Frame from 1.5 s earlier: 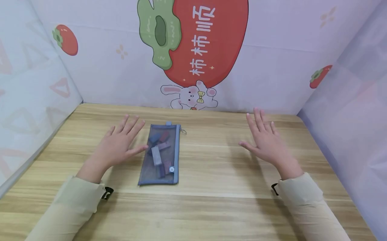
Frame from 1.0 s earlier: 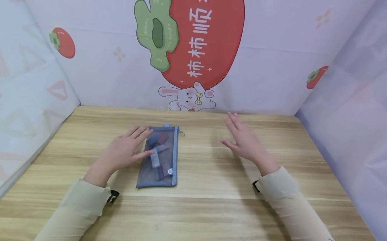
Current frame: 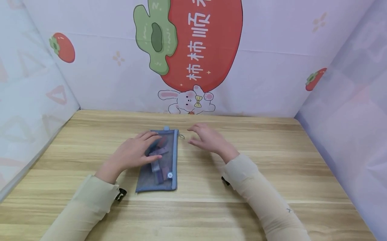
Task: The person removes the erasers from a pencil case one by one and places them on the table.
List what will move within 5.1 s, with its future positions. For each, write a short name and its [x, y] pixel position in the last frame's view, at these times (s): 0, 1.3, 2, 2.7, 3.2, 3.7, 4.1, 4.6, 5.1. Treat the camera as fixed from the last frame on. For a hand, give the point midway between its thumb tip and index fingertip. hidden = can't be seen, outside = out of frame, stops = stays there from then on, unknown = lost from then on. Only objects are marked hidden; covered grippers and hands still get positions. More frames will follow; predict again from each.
right hand: [188, 136] [179, 137] [179, 137] [180, 137] [179, 138] [180, 140] [180, 143] [181, 146] [180, 149]

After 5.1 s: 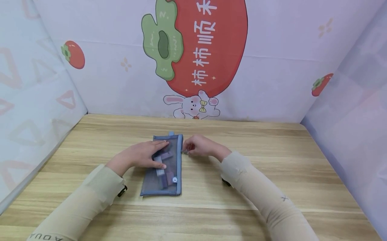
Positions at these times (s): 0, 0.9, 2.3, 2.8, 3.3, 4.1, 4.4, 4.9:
right hand: [185, 153] [185, 164] [185, 181] [186, 186] [185, 192] [185, 190] [187, 188] [188, 168]

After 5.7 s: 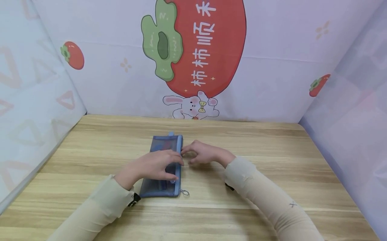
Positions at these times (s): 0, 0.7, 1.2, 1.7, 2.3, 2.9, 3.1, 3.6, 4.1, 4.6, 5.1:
left hand: [180, 174] [177, 171] [168, 164] [162, 160] [160, 160] [157, 158] stops
right hand: [184, 159] [184, 161] [182, 163] [184, 165] [185, 165] [176, 159] [170, 159] [165, 158] stops

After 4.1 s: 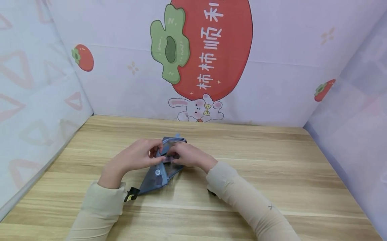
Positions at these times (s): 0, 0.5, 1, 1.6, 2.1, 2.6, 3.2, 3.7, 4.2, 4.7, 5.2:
light purple eraser: [169, 159] [169, 160] [170, 161] [171, 161] [175, 160] [184, 156] [200, 151] [213, 145] [222, 142] [227, 143] [231, 146]
right hand: [168, 160] [168, 161] [169, 161] [170, 162] [176, 161] [186, 158] [201, 153] [214, 148] [224, 144] [229, 146] [233, 149]

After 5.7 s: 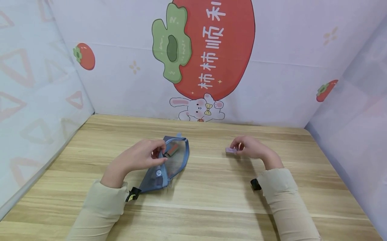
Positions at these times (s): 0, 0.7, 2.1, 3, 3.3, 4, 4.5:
right hand: [234, 152] [235, 154] [232, 153] [216, 149] [209, 150] [199, 152] [190, 153]

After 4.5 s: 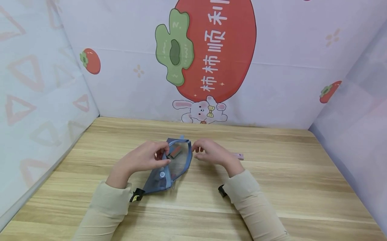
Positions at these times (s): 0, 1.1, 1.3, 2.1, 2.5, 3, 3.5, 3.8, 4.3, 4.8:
red and green eraser: [175, 152] [175, 152] [175, 152] [175, 153] [177, 156] [177, 158] [177, 159] stops
right hand: [193, 154] [181, 157] [179, 158] [175, 158] [177, 159] [177, 160] [176, 161] [176, 161] [177, 160] [179, 162]

